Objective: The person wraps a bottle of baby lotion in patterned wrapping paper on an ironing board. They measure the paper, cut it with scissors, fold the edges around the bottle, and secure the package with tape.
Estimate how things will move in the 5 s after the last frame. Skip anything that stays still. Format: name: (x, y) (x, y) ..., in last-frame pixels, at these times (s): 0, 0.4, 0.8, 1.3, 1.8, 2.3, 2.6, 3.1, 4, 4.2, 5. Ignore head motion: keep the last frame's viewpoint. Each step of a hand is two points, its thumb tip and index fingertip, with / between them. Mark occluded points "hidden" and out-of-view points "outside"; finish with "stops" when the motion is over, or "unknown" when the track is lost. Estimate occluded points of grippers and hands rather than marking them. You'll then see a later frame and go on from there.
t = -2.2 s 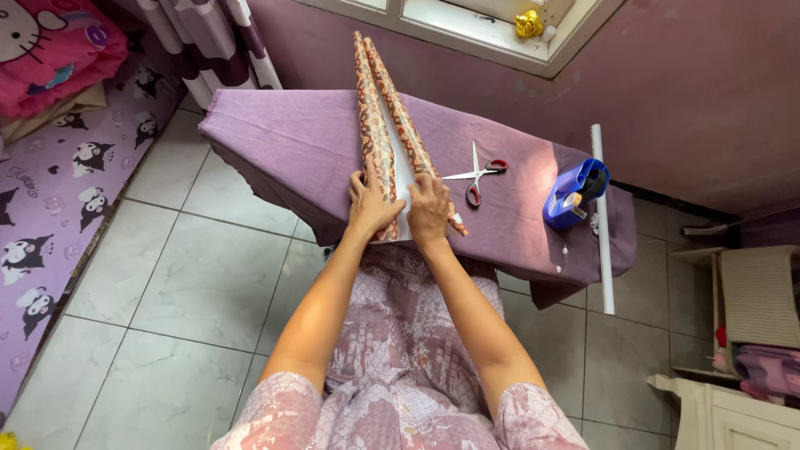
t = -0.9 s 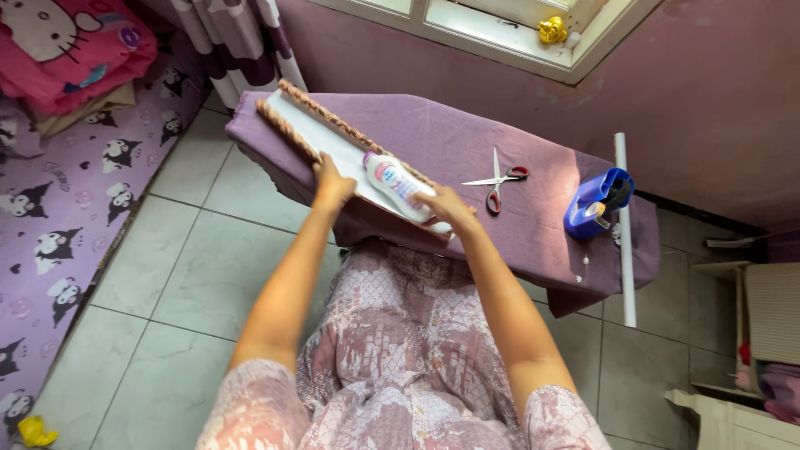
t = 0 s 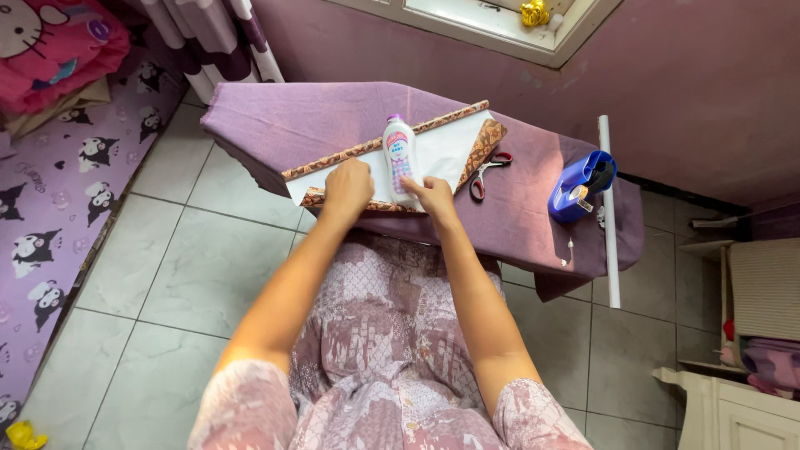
patterned wrapping paper: (406, 162) (393, 165) (388, 157) (386, 147) (408, 146) (427, 151) (427, 151) (430, 153) (416, 161) (415, 156) (421, 152)
white baby lotion bottle: (400, 159) (376, 175) (382, 171) (352, 152) (368, 153) (394, 150) (394, 153) (396, 158) (371, 176) (371, 178) (382, 166)
left hand: (369, 174)/(365, 171) (353, 167)/(349, 137) (337, 125)/(337, 100) (340, 99)/(352, 84) (358, 92)/(364, 90) (345, 68)/(361, 99) (328, 96)/(333, 79) (345, 158)/(332, 136) (355, 198)/(345, 205) (361, 194)/(352, 194) (363, 139)/(340, 131)
right hand: (404, 181)/(410, 191) (390, 194)/(403, 202) (386, 194)/(400, 167) (348, 196)/(378, 148) (366, 194)/(390, 148) (377, 186)/(417, 148) (378, 188)/(417, 153) (390, 186)/(423, 161) (369, 207)/(398, 171) (372, 210)/(396, 177) (385, 211)/(396, 218)

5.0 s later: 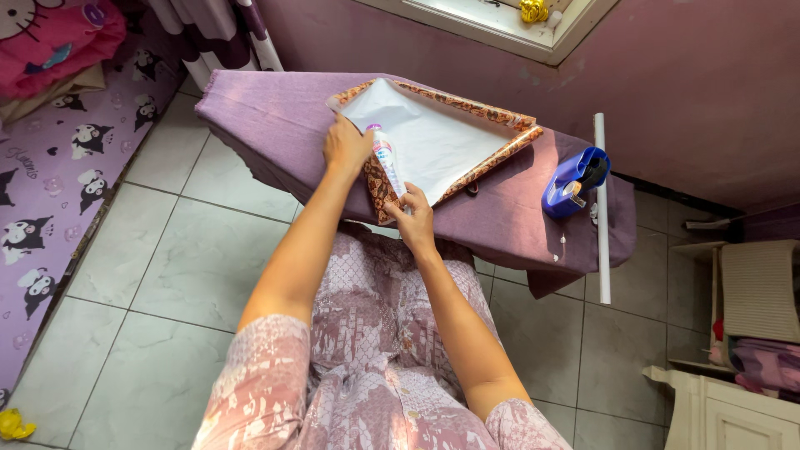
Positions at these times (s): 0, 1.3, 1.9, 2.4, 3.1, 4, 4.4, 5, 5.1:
patterned wrapping paper: (425, 148) (432, 145) (419, 155) (416, 149) (419, 151) (413, 155) (401, 142) (432, 139) (436, 139)
white baby lotion bottle: (386, 160) (391, 156) (364, 141) (313, 139) stops
red-handled scissors: (472, 189) (472, 189) hidden hidden hidden (513, 216) (515, 207) stops
left hand: (368, 132)/(344, 122) (400, 182)/(374, 134) (377, 176)/(354, 127) (351, 163)/(328, 126) (434, 218)/(436, 209) (431, 215)/(429, 214) (421, 156)/(422, 147) (434, 88)/(440, 86) (437, 86)/(445, 82)
right hand: (387, 205)/(398, 212) (391, 208)/(396, 221) (444, 219)/(438, 209) (443, 214)/(443, 208) (483, 202)/(491, 194) (492, 214)/(487, 226) (426, 203)/(462, 192) (452, 197)/(460, 196) (461, 198)/(465, 195)

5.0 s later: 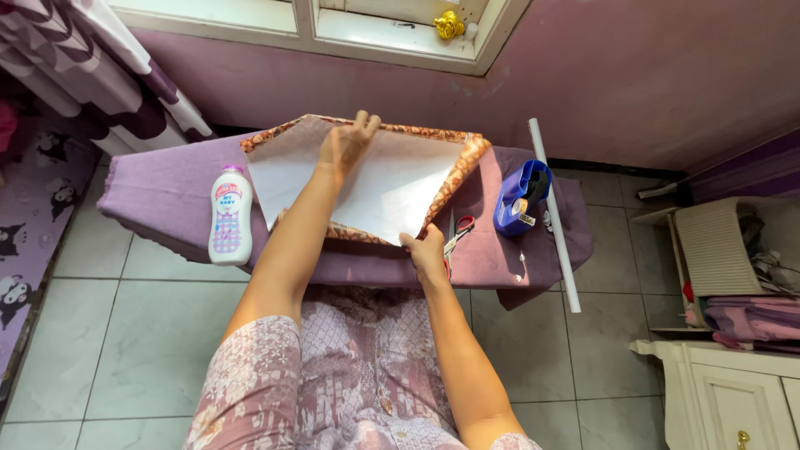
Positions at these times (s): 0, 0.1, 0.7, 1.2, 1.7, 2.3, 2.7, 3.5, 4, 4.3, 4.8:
patterned wrapping paper: (369, 177) (373, 176) (396, 173) (397, 207) (399, 199) (409, 192) (387, 238) (382, 181) (381, 182) (384, 247) (387, 292)
left hand: (356, 129)/(361, 125) (359, 126)/(365, 121) (326, 128)/(327, 112) (337, 178)/(331, 160) (325, 156)/(328, 163) (303, 144)/(298, 146) (297, 247)/(311, 238) (312, 208)/(298, 215) (335, 186)/(323, 176) (328, 268)/(315, 237) (333, 286)/(325, 262)
right hand: (402, 233)/(410, 229) (411, 231)/(415, 227) (469, 195)/(462, 198) (474, 203)/(464, 206) (477, 199)/(468, 206) (496, 174)/(499, 172) (460, 240)/(454, 235) (447, 211)/(455, 217) (446, 216)/(452, 212) (460, 279)/(459, 259) (466, 319)/(467, 299)

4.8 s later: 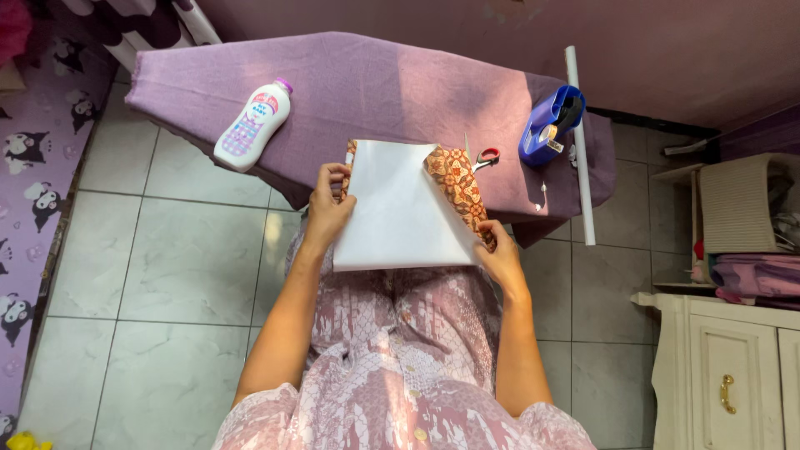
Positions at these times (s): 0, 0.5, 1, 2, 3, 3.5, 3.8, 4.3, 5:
patterned wrapping paper: (402, 210) (404, 237) (398, 232) (402, 239) (407, 230) (409, 232) (411, 230) (418, 223) (428, 207)
left hand: (350, 197)/(344, 172) (353, 250)/(354, 228) (325, 228)/(316, 218) (317, 206)/(314, 196) (304, 198)/(304, 190) (312, 203)/(306, 194) (316, 195)/(294, 195) (343, 200)/(319, 192) (354, 212)/(345, 206)
right hand: (478, 246)/(481, 226) (453, 207)/(470, 196) (479, 203)/(469, 200) (504, 210)/(496, 215) (521, 219)/(517, 223) (517, 223)/(521, 223) (514, 219)/(530, 227) (516, 198)/(551, 178) (494, 156)/(499, 150)

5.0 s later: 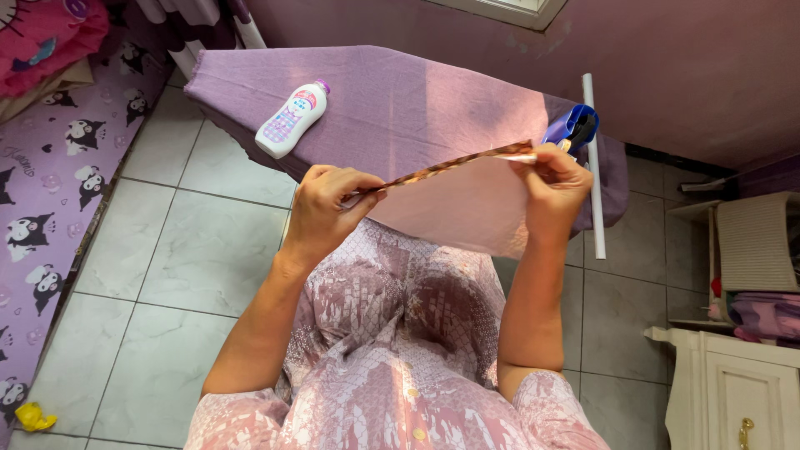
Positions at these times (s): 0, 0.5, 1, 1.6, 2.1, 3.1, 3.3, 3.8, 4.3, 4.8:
patterned wrapping paper: (452, 198) (464, 223) (430, 247) (416, 254) (443, 246) (457, 252) (455, 247) (430, 240) (402, 221) (443, 223)
left hand: (384, 194)/(377, 187) (403, 174)/(401, 168) (416, 159)/(414, 152) (443, 189)/(441, 180) (394, 211)/(393, 201) (388, 210)/(395, 197) (381, 201)/(376, 195) (467, 198)/(464, 185) (458, 206)/(454, 200) (355, 192)/(353, 187)
right hand: (518, 158)/(523, 152) (550, 165)/(552, 166) (495, 171)/(527, 152) (471, 156)/(471, 156) (544, 143)/(545, 149) (528, 180)/(526, 188) (537, 178)/(533, 184) (495, 181)/(496, 186) (484, 204)/(487, 197) (529, 205)/(531, 202)

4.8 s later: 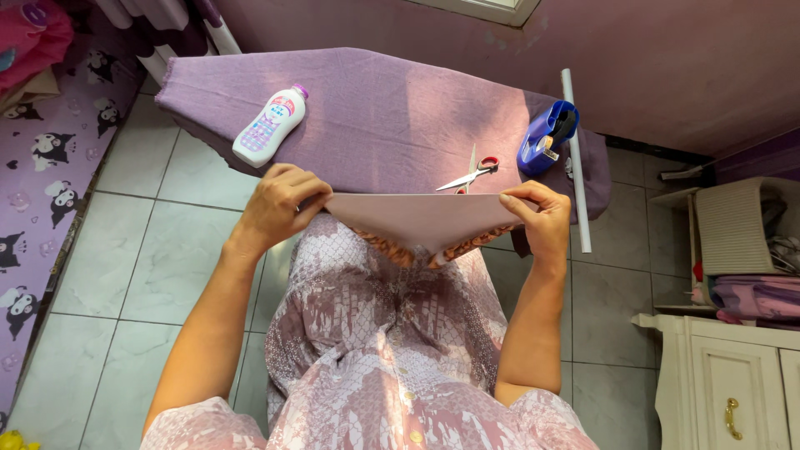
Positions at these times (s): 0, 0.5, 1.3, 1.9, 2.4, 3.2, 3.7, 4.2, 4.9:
patterned wrapping paper: (419, 222) (380, 123) (378, 135) (378, 131) (375, 127) (370, 126) (365, 126) (366, 133) (364, 140)
red-handled scissors: (472, 175) (472, 175) (472, 175) (476, 172) (434, 216) (431, 212) (426, 218) (431, 214) (435, 207)
left hand: (327, 197)/(324, 192) (411, 183)/(416, 155) (401, 208)/(402, 191) (406, 202)/(406, 194) (406, 191)/(401, 175) (403, 195)/(389, 181) (411, 187)/(403, 194) (402, 192)/(400, 195) (403, 201)/(403, 200)
right hand: (503, 198)/(504, 195) (435, 174)/(434, 171) (444, 202)/(450, 200) (463, 212)/(483, 206) (437, 252)/(402, 261) (437, 239)/(408, 249) (434, 242)/(407, 252) (439, 240)/(408, 252) (444, 234)/(413, 245)

